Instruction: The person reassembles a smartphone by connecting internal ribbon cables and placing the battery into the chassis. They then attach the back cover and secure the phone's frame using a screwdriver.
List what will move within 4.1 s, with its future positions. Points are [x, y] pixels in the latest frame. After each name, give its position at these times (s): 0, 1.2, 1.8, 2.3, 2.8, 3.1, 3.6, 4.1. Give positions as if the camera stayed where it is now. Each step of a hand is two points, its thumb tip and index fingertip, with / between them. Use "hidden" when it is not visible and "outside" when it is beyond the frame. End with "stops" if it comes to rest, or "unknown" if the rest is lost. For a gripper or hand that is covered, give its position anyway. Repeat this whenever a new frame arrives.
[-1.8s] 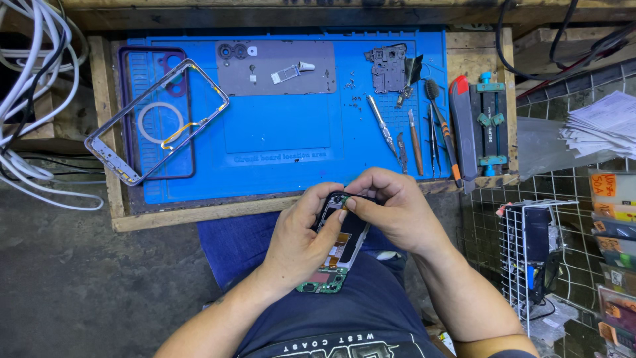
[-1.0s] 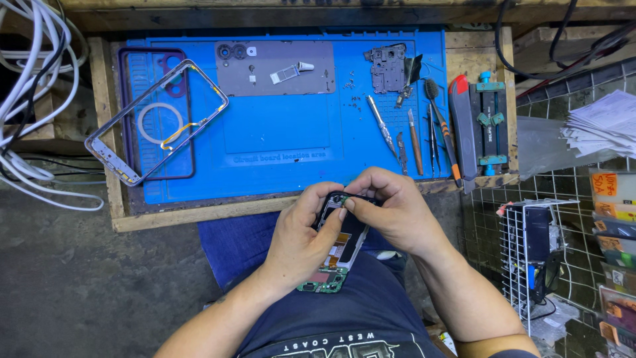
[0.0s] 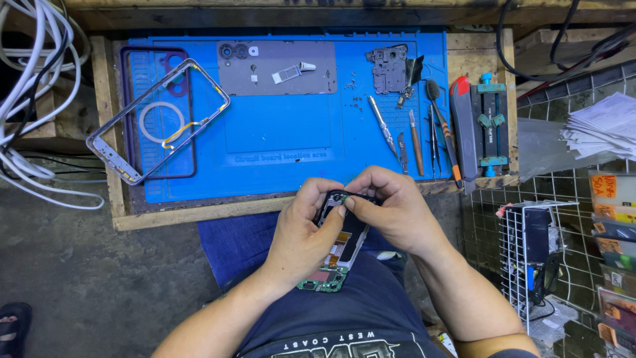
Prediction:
left hand: [341, 208]/[342, 191] [342, 209]/[339, 193] [339, 201]/[338, 192] [339, 202]/[338, 193] [334, 202]/[333, 193] [331, 204]/[331, 194] [335, 206]/[331, 198] [336, 208]/[332, 200]
right hand: [349, 203]/[347, 196] [351, 203]/[348, 196] [350, 203]/[344, 195] [346, 203]/[345, 196] [345, 205]/[337, 193] [345, 219]/[340, 188] [340, 215]/[339, 182] [338, 214]/[340, 181]

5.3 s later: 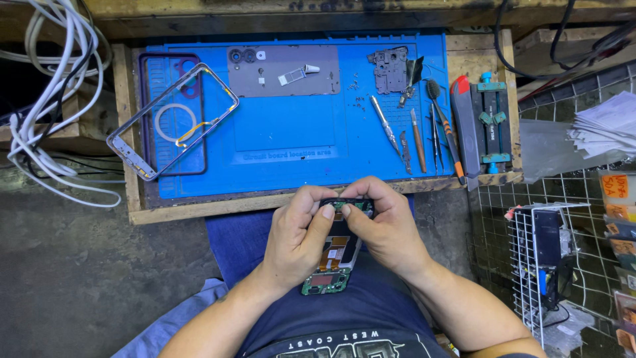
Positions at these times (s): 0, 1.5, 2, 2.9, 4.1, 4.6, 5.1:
opened smartphone chassis with black screen: [335, 247] [334, 245] [334, 244] [352, 214] [269, 183] [265, 180] [264, 176]
left hand: [330, 208]/[335, 200] [330, 210]/[331, 197] [332, 215]/[332, 192] [290, 214]/[295, 190] [268, 198]/[248, 163] [260, 196]/[236, 154] [250, 192]/[238, 151]
right hand: [345, 210]/[343, 199] [345, 205]/[336, 196] [346, 203]/[337, 193] [407, 193]/[406, 159] [449, 141]/[452, 132] [347, 46]/[350, 20] outside

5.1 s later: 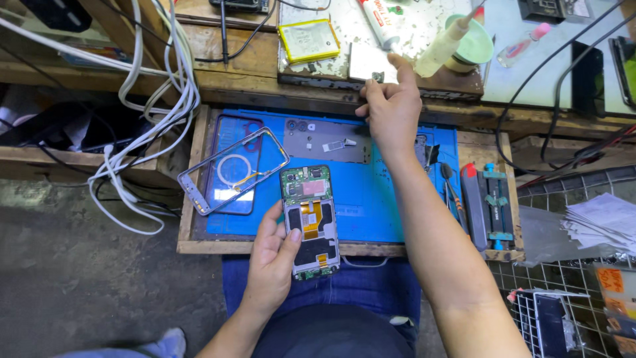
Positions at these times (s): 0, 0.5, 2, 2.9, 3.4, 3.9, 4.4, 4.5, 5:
opened smartphone chassis with black screen: [310, 221] [312, 222] [326, 222] [327, 229] [331, 231] [337, 238] [341, 239] stops
silver-gray phone battery: [371, 63] [383, 71] [333, 237] [328, 242] [333, 245] [335, 254] [339, 256] stops
left hand: [298, 232]/[292, 198] [301, 233]/[294, 198] [310, 240]/[304, 204] [321, 244]/[309, 209] [325, 243]/[316, 209] [331, 251]/[326, 218] [334, 253]/[329, 221] stops
right hand: [371, 83]/[382, 64] [381, 84]/[384, 93] [355, 245]/[348, 225] [346, 249]/[351, 227] [350, 240]/[349, 223] [360, 226]/[355, 216] [361, 225]/[359, 219] stops

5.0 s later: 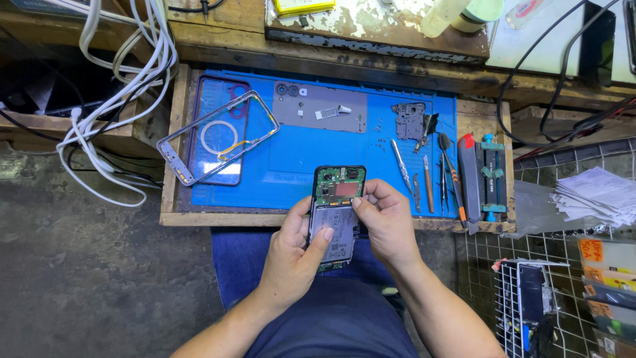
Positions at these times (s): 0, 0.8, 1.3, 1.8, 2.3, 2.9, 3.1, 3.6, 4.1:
opened smartphone chassis with black screen: [336, 217] [336, 206] [334, 212] [299, 204] [305, 220] [331, 244] [337, 257] [341, 248] [325, 237]
silver-gray phone battery: [334, 234] [331, 223] [326, 225] hidden hidden hidden [316, 267] hidden hidden
left hand: [329, 232]/[324, 197] [351, 252]/[342, 194] [339, 245]/[338, 196] [259, 189]/[321, 169] [271, 222]/[321, 197] [301, 288]/[321, 249] [313, 305]/[328, 260] [304, 288]/[324, 253] [294, 253]/[323, 234]
right hand: [354, 198]/[351, 194] [354, 204]/[356, 193] [369, 221]/[356, 198] [345, 205]/[334, 197] [322, 219]/[315, 205] [341, 247]/[338, 240] [349, 257]/[341, 246] [341, 253]/[339, 240] [344, 230]/[341, 211]

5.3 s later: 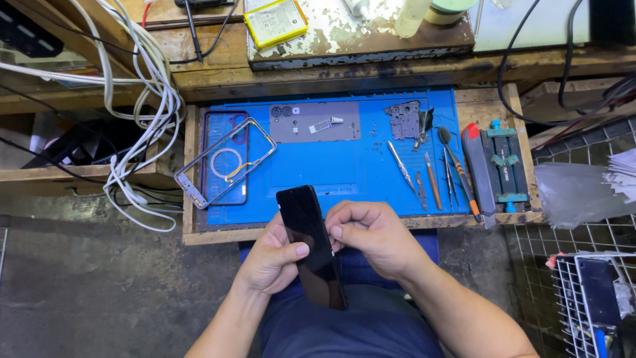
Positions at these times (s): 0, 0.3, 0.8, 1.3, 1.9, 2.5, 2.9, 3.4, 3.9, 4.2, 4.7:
opened smartphone chassis with black screen: [311, 247] [309, 246] [312, 255] [312, 259] [311, 265] [312, 262] [316, 261] [321, 261] stops
left hand: [307, 248]/[310, 203] [304, 244]/[306, 200] [307, 254]/[311, 204] [305, 255]/[316, 209] [302, 260]/[316, 217] [305, 261]/[311, 215] [313, 262]/[313, 214] [320, 263]/[319, 222] [321, 266]/[321, 224] stops
right hand: [336, 230]/[330, 230] [336, 245]/[333, 246] [335, 244]/[333, 245] [331, 253]/[330, 251] [326, 258]/[326, 256] [330, 261]/[329, 256] [340, 259]/[338, 257] [348, 258]/[343, 254] [351, 260]/[348, 258] stops

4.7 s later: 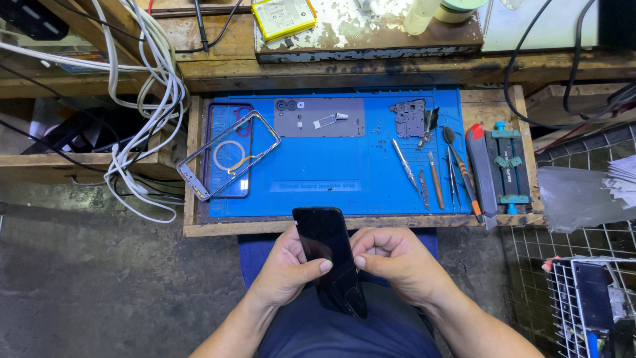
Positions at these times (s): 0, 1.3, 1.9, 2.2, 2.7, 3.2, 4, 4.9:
opened smartphone chassis with black screen: [330, 262] [329, 261] [330, 262] [328, 261] [326, 261] [316, 260] [309, 256] [305, 252]
left hand: [329, 264]/[330, 223] [328, 264]/[330, 223] [329, 264]/[330, 224] [328, 264]/[329, 224] [325, 264]/[324, 222] [315, 263]/[313, 220] [308, 260]/[304, 219] [303, 257]/[300, 211]
right hand: [358, 260]/[353, 257] [357, 259]/[352, 256] [358, 259]/[353, 256] [357, 259]/[353, 256] [355, 258]/[350, 256] [343, 256]/[340, 254] [336, 252]/[333, 250] [335, 235]/[332, 236]

